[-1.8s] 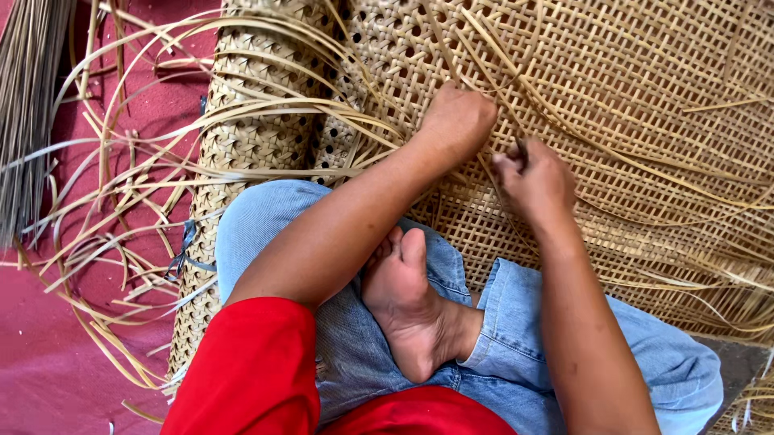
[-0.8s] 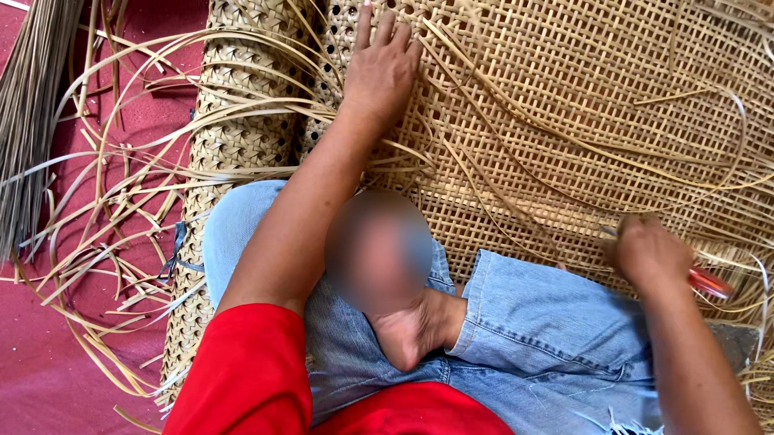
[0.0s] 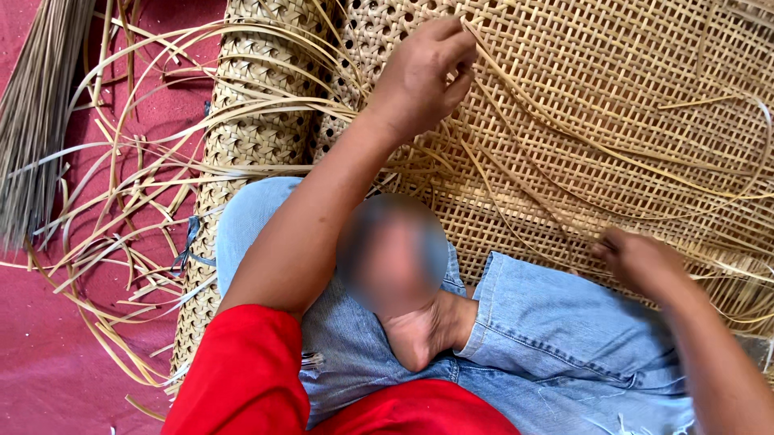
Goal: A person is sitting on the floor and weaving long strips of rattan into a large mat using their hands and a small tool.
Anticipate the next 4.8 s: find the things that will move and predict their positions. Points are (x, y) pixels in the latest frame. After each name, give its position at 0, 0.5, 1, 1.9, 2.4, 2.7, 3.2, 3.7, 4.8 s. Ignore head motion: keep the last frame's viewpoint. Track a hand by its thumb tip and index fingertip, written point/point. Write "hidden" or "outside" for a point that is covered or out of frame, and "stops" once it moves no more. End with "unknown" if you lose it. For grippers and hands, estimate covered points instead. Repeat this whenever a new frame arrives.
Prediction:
small knife tool with red handle: (608, 245) (664, 271) (499, 183) (502, 157) (503, 150) (509, 137) (521, 113) (527, 103) (499, 124)
thin rattan weaving strip: (532, 193) (524, 210) (473, 143) (482, 134) (477, 127) (489, 110) (494, 82) (501, 77) (464, 108)
bunch of long rattan strips: (593, 146) (593, 146) (593, 146) (593, 146) (593, 146) (594, 125) (600, 96) (611, 94) (591, 126)
left hand: (467, 67)/(463, 65) (449, 82)/(443, 77) (471, 155)/(471, 158) (488, 141)/(483, 118) (473, 146)/(481, 104) (493, 113)/(485, 64) (500, 91)/(498, 61) (502, 85)/(505, 53) (461, 121)/(462, 101)
right hand: (596, 247)/(601, 260) (637, 277)/(658, 268) (491, 144)/(486, 132) (497, 120)/(496, 103) (496, 110)/(494, 92) (502, 94)/(500, 69) (514, 66)/(514, 40) (517, 62)/(509, 61) (497, 95)/(490, 67)

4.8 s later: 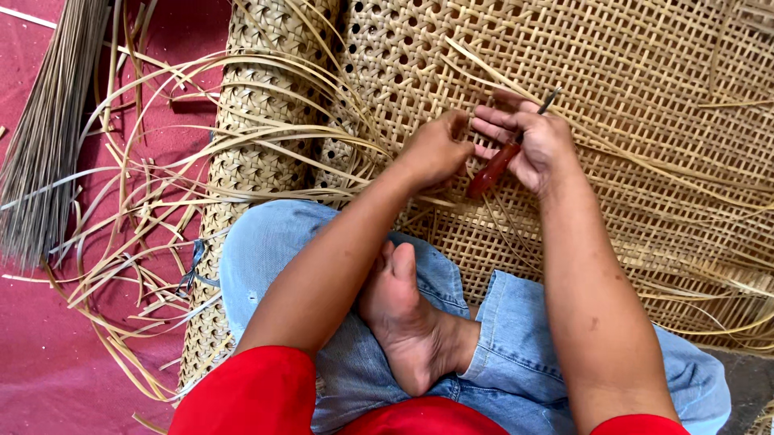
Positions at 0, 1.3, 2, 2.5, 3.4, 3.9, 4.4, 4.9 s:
small knife tool with red handle: (508, 151) (489, 115) (539, 250) (620, 365) (572, 332) (523, 179) (520, 102) (484, 81)
thin rattan weaving strip: (472, 135) (433, 126) (498, 235) (556, 300) (514, 225) (463, 127) (444, 51) (447, 54)
bunch of long rattan strips: (605, 146) (588, 152) stops
left hand: (469, 150)/(470, 128) (406, 70)/(416, 60) (481, 249)/(494, 228) (452, 367)/(428, 266) (475, 159)/(471, 152) (425, 71)/(415, 79) (421, 62)/(412, 71) (452, 59)/(439, 66)
right hand: (505, 123)/(498, 94) (471, 107)/(477, 84) (510, 241)/(501, 238) (578, 346)/(577, 344) (562, 281)/(555, 277) (523, 190)/(515, 165) (479, 82)/(475, 86) (471, 89)/(481, 72)

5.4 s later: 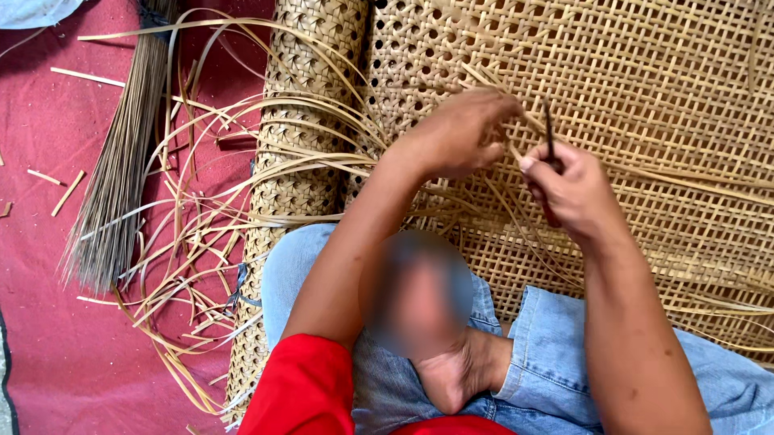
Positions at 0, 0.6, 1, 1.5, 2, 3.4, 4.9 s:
small knife tool with red handle: (551, 163) (511, 139) (501, 136) (530, 132) (504, 122) (515, 167) (583, 237)
thin rattan weaving strip: (513, 147) (484, 85) (474, 106) (483, 96) (480, 93) (533, 91) (522, 175)
left hand: (503, 151)/(528, 126) (458, 104)/(455, 110) (450, 111)/(449, 113) (460, 119)/(473, 107) (462, 106)/(458, 72) (475, 73)/(465, 29) (447, 98)/(473, 79)
right hand: (520, 163)/(524, 172) (522, 159)/(508, 137) (482, 129)/(512, 119) (515, 149)/(527, 158) (493, 129)/(505, 132) (498, 174)/(509, 162) (568, 241)/(573, 243)

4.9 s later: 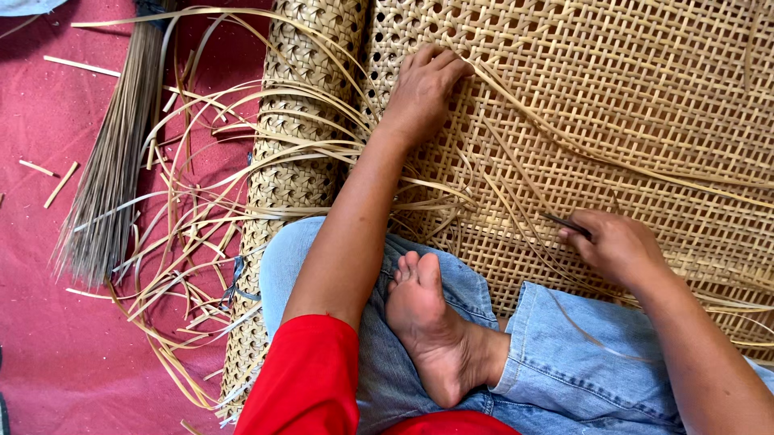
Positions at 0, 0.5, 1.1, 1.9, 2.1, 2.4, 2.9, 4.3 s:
small knife tool with red handle: (578, 228) (612, 239) (618, 198) (565, 165) (532, 155) (520, 145) (539, 167) (611, 206)
thin rattan weaving strip: (518, 167) (550, 217) (593, 182) (512, 145) (473, 106) (457, 88) (473, 101) (527, 176)
left hand: (445, 88)/(471, 69) (537, 205)/(539, 199) (591, 213)/(647, 130) (472, 139)/(474, 142) (487, 160)/(487, 157) (480, 147)/(473, 138) (475, 129)/(458, 119) (452, 162)/(473, 142)
right hand: (563, 233)/(568, 234) (567, 252)/(552, 238) (566, 193)/(579, 208) (539, 169)/(540, 170) (513, 167)/(512, 168) (500, 152)/(498, 150) (509, 159)/(500, 144) (570, 220)/(574, 223)

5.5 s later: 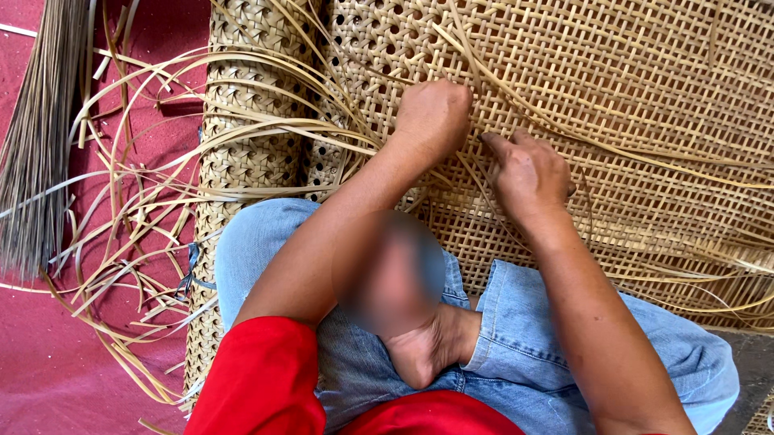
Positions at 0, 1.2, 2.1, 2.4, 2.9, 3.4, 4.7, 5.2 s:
small knife tool with red handle: (522, 162) (506, 143) (500, 136) (547, 187) (626, 260) (583, 210) (571, 191) (501, 160)
thin rattan weaving strip: (475, 79) (480, 84) (478, 88) (504, 162) (526, 191) (508, 183) (481, 185) (481, 185)
left hand: (452, 112)/(455, 116) (458, 119)/(457, 127) (465, 127)/(464, 133) (491, 125)/(476, 138) (462, 95)/(479, 83) (435, 72)/(457, 49) (461, 93)/(459, 96) (447, 91)/(463, 78)
right hand: (496, 157)/(483, 135) (491, 150)/(509, 153) (487, 149)/(499, 151) (528, 190)/(535, 206) (610, 268)/(615, 262) (556, 214)/(569, 194) (542, 201)/(552, 180) (495, 165)/(504, 172)

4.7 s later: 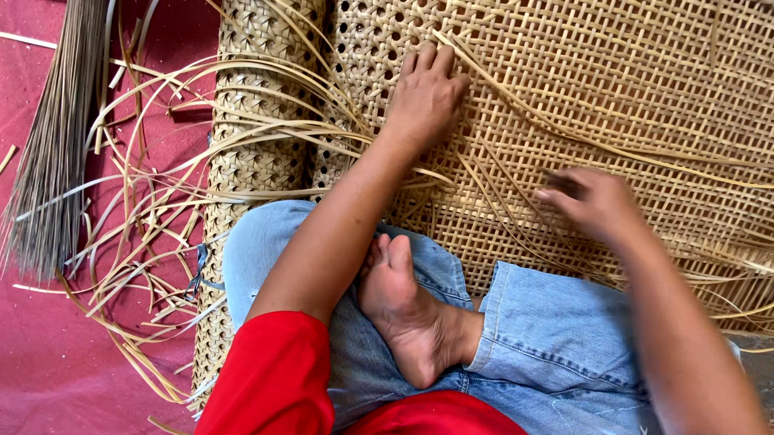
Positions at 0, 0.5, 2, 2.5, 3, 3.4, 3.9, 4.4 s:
small knife tool with red handle: (568, 186) (499, 157) (493, 103) (502, 96) (496, 78) (485, 67) (530, 178) hidden
bunch of long rattan strips: (587, 143) (587, 143) (587, 143) (581, 116) (589, 80) (579, 122) (601, 186) (567, 220)
left hand: (457, 91)/(456, 95) (444, 90)/(459, 77) (443, 95)/(449, 79) (438, 75)/(440, 68) (426, 89)/(423, 58) (411, 63)/(416, 28) (476, 121)/(477, 121) (404, 230)/(353, 200)
right hand: (539, 197)/(549, 176) (493, 162)/(502, 169) (478, 117)/(487, 91) (483, 108)/(493, 97) (479, 92)/(491, 75) (472, 67)/(485, 43) (506, 176)/(512, 184) (747, 265)/(724, 266)

